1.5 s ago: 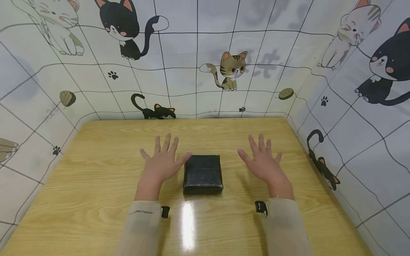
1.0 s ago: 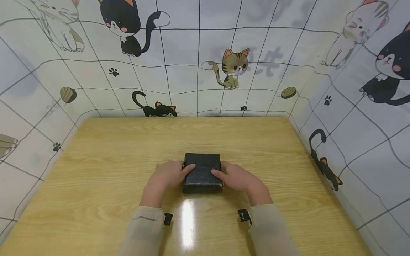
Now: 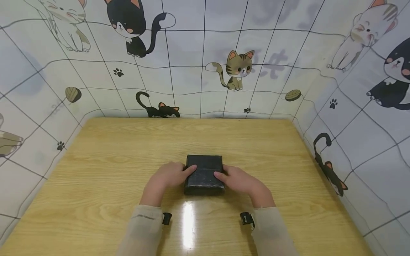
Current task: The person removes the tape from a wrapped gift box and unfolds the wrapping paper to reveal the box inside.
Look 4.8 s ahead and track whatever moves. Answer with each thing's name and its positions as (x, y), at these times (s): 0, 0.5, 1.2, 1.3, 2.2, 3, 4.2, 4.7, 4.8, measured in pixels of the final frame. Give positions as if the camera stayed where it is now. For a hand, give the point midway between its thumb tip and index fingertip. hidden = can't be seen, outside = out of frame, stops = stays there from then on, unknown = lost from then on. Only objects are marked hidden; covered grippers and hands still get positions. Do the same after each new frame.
gift box wrapped in black paper: (204, 175) (207, 165) (207, 162) (207, 164) (204, 167) (201, 166) (204, 172) stops
left hand: (192, 173) (196, 161) (202, 165) (202, 166) (187, 157) (189, 155) (196, 160) (201, 160) (204, 162)
right hand: (218, 169) (222, 158) (224, 161) (224, 161) (219, 169) (209, 171) unknown

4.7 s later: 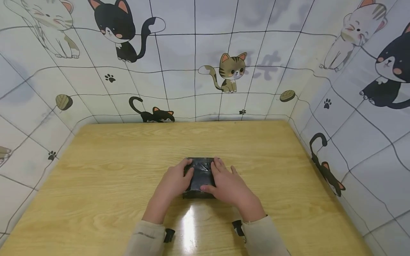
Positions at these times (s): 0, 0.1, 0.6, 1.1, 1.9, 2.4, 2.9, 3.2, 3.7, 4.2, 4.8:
left hand: (195, 165) (199, 167) (197, 174) (198, 175) (194, 178) (197, 175) (198, 174) (198, 175) (194, 175) (191, 177) (186, 176)

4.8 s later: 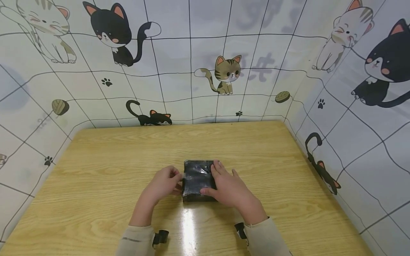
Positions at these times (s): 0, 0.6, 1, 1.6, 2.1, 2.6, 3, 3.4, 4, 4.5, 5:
left hand: (184, 178) (173, 177) (168, 168) (203, 176) stops

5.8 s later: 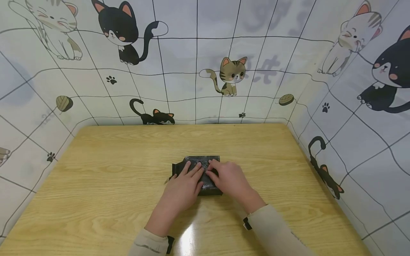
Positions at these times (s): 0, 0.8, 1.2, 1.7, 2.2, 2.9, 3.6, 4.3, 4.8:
right hand: (210, 172) (214, 170) (209, 173) (210, 170) (212, 169) (210, 170) (210, 171) (216, 167) (226, 167)

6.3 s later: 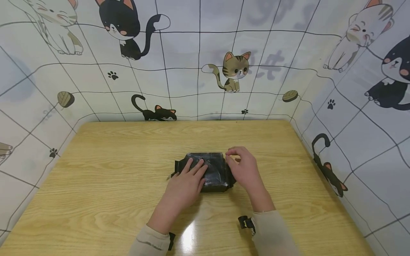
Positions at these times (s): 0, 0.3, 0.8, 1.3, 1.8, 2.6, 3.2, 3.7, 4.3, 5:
right hand: (229, 156) (214, 162) (211, 164) (211, 162) (211, 163) (212, 166) (213, 164) (213, 166) stops

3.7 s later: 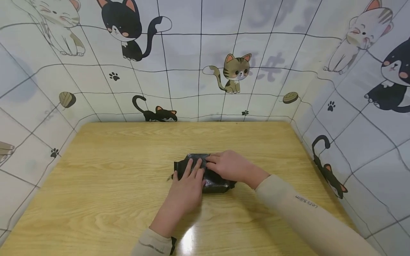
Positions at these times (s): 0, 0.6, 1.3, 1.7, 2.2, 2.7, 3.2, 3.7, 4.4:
right hand: (213, 167) (212, 168) (211, 169) (211, 167) (211, 164) (211, 161) (211, 157) (211, 154) (213, 149)

